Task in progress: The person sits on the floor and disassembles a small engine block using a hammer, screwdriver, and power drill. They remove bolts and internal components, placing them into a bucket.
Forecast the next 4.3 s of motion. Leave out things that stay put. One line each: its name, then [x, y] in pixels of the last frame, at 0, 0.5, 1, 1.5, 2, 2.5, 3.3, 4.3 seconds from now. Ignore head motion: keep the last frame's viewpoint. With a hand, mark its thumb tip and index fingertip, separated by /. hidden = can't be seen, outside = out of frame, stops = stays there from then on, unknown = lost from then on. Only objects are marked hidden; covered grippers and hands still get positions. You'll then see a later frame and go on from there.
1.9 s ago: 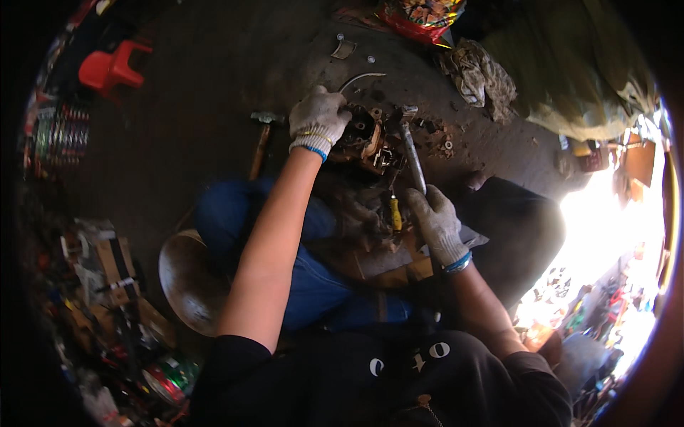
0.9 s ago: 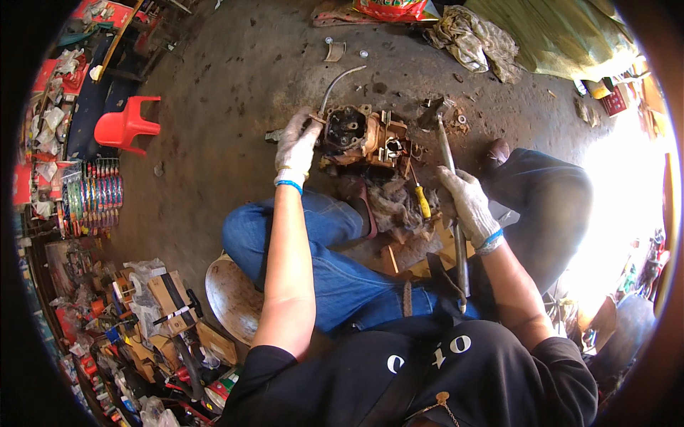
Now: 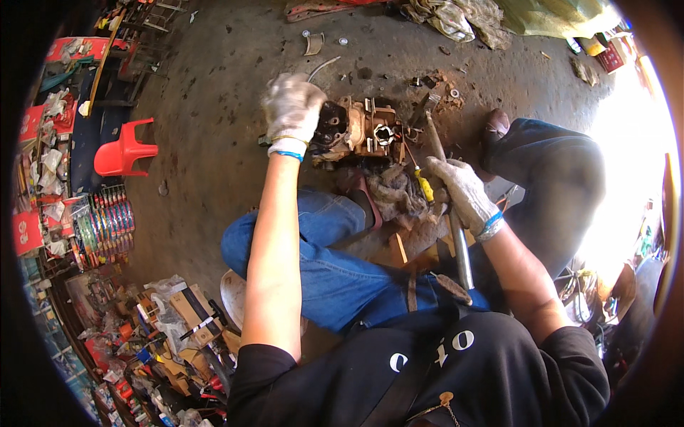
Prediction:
rusty small engine block: [355, 130] [346, 131] [345, 127] [346, 121] [344, 115] [346, 120] [374, 125] [365, 127]
steel ratchet wrench: [435, 137] [447, 156] [449, 155] [448, 163] [442, 161] [437, 161] [439, 164] [447, 165]
metal extension pipe: [460, 243] [461, 218] [452, 220] [448, 218] [449, 220] [448, 217] [449, 215] [443, 219]
left hand: [317, 97]/[312, 92] [279, 116]/[285, 114] [279, 107]/[292, 111] [279, 90]/[294, 101] [280, 72]/[290, 84] [283, 92]/[296, 97] [337, 101]/[337, 96] [323, 106]/[332, 86]
right hand: [431, 161]/[430, 175] [443, 158]/[452, 168] [441, 160]/[446, 169] [437, 172]/[440, 180] [436, 171]/[436, 181] stops

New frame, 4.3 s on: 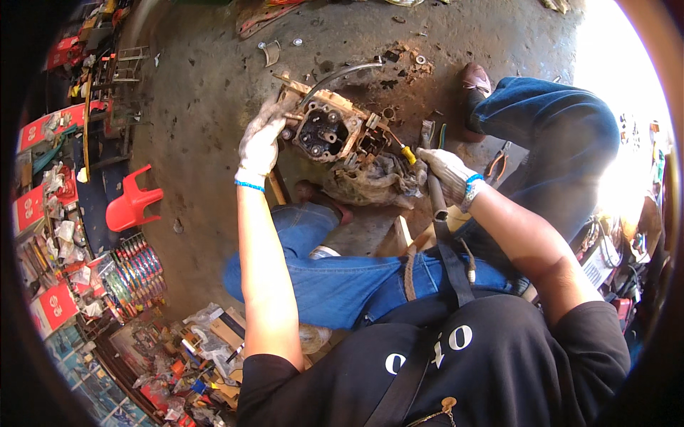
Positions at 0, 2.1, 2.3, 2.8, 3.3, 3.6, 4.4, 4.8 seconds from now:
rusty small engine block: [329, 124] [333, 131] [343, 125] [340, 142] [335, 148] [322, 148] [322, 114] [310, 133]
steel ratchet wrench: [426, 137] [400, 129] [403, 131] [397, 136] [400, 128] [400, 126] [405, 120] [412, 117]
metal extension pipe: [436, 194] [409, 213] [413, 211] [413, 221] [416, 206] [415, 209] [411, 210] [418, 201]
left hand: [281, 118]/[286, 95] [257, 160]/[274, 167] [282, 158]/[297, 165] [272, 194]/[272, 191] [255, 198]/[264, 185] [230, 173]/[239, 168] [249, 100]/[257, 100] [239, 140]/[251, 137]
right hand: [416, 150]/[417, 158] [391, 151]/[386, 164] [395, 153]/[391, 167] [395, 160]/[392, 173] [398, 152]/[395, 165] [397, 150]/[394, 166] [396, 145]/[391, 161] [401, 140]/[397, 152]

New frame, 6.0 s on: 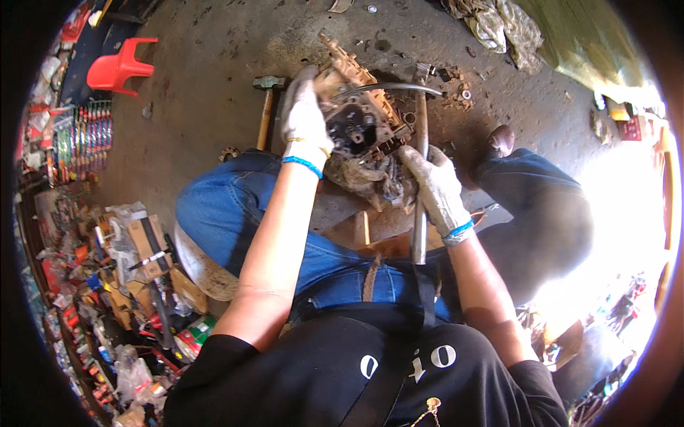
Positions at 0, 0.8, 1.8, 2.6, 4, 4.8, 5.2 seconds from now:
rusty small engine block: [355, 107] [397, 128] [393, 94] [360, 105] [351, 120] [329, 110] [322, 113]
steel ratchet wrench: [421, 101] [441, 104] [492, 109] [466, 114] [440, 98] [388, 100] [391, 112]
metal extension pipe: [420, 219] [442, 224] [453, 198] [430, 193] [410, 184] [368, 194] [374, 199]
left hand: [307, 76]/[314, 70] [365, 67]/[388, 47] [374, 74]/[371, 65] [302, 107]/[304, 86] [285, 119]/[298, 95] [300, 117]/[281, 92] [289, 114]/[268, 101]
right hand: [407, 151]/[407, 162] [430, 159]/[432, 168] [472, 129]/[465, 141] [444, 135]/[438, 152] [413, 126]/[413, 133] [357, 134]/[367, 143] [364, 144]/[374, 150]

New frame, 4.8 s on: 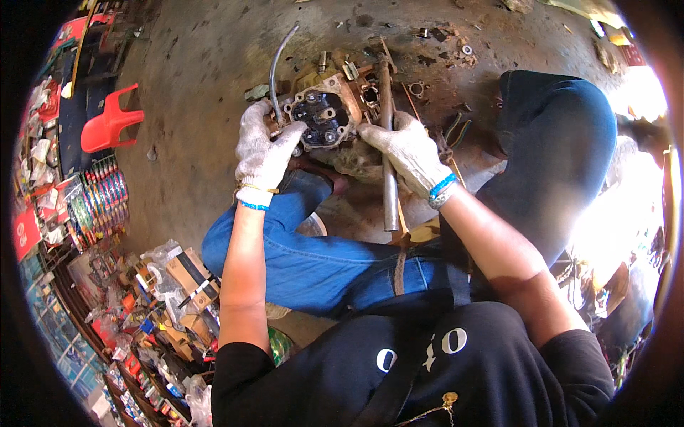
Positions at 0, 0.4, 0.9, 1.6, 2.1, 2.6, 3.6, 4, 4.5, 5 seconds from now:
rusty small engine block: [326, 109] [320, 113] [320, 110] [323, 106] [328, 99] [313, 99] [324, 106] [334, 117] [343, 118] [350, 123]
steel ratchet wrench: [384, 83] [392, 95] [427, 107] [463, 83] hidden hidden [460, 131] stops
metal extension pipe: [390, 187] [398, 190] [420, 183] [460, 147] [455, 70] [617, 203] hidden hidden hidden hidden
cordless power drill (impact wrench): hidden hidden hidden hidden hidden [570, 214] [571, 200] [604, 201] hidden [407, 186]
left hand: [298, 126]/[270, 106] [286, 125]/[261, 117] [289, 115]/[265, 109] [284, 109]/[263, 107] [280, 113]/[256, 100] [258, 107]/[238, 97] [291, 127]/[266, 100] [306, 143]/[289, 101] [333, 140]/[312, 88] [341, 141]/[316, 92]
right hand: [362, 128]/[376, 133] [373, 136]/[385, 137] [407, 137]/[423, 143] [450, 110]/[467, 111] [451, 83]/[465, 68] [607, 201]/[614, 193] [550, 191]/[562, 189] [597, 195]/[608, 186] [608, 280]/[638, 204] [434, 271]/[412, 182]

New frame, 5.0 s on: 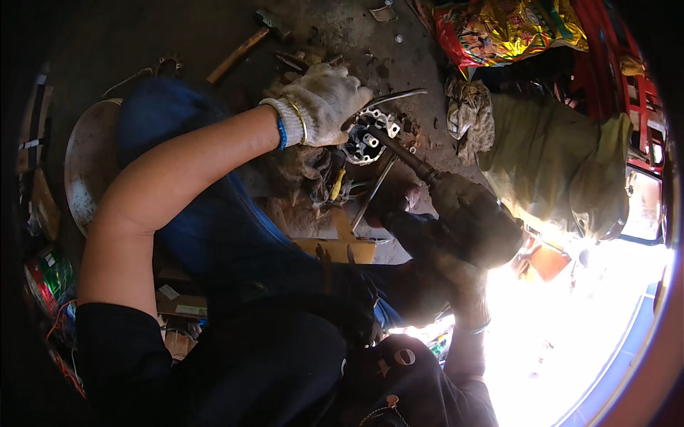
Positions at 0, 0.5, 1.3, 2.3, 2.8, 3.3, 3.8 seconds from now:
cordless power drill (impact wrench): [470, 219] [456, 199] [458, 201] [462, 189] [471, 165] [463, 180] [472, 187]
right hand: [421, 267]/[438, 214] [417, 240]/[430, 177] [447, 231]/[446, 202] [465, 217]/[461, 179] [453, 214]/[440, 198] [444, 220]/[431, 209] [438, 229]/[426, 219]

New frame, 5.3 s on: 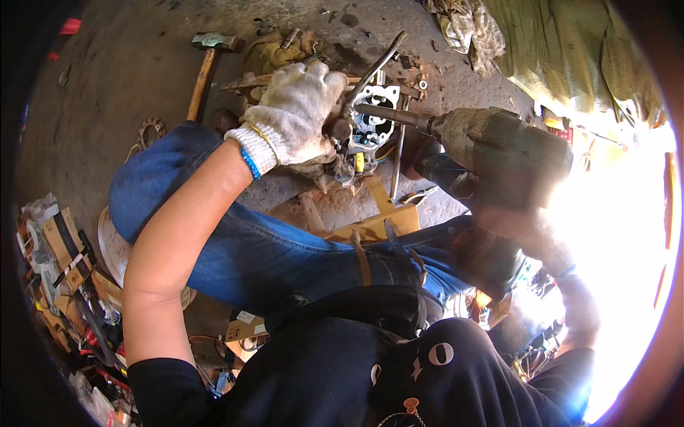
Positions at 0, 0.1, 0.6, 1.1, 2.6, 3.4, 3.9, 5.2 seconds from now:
rusty small engine block: [353, 117] [354, 118] [350, 113] [318, 71] [283, 74] [279, 70] [271, 69] [260, 63]
cordless power drill (impact wrench): [502, 155] [506, 152] [500, 140] [509, 115] [384, 115] [398, 114] [417, 114] [426, 115]
left hand: [328, 136]/[334, 84] [330, 136]/[336, 86] [323, 135]/[326, 83] [258, 74]/[267, 15] [235, 105]/[219, 41] [246, 98]/[235, 32] [253, 79]/[250, 25] [128, 131]/[130, 122]
right hand: [469, 203]/[457, 186] [472, 183]/[460, 168] [480, 169]/[472, 157] [466, 168]/[461, 159] [372, 136]/[376, 126] [382, 131]/[385, 125] [398, 129]/[398, 121] [406, 133]/[403, 132]

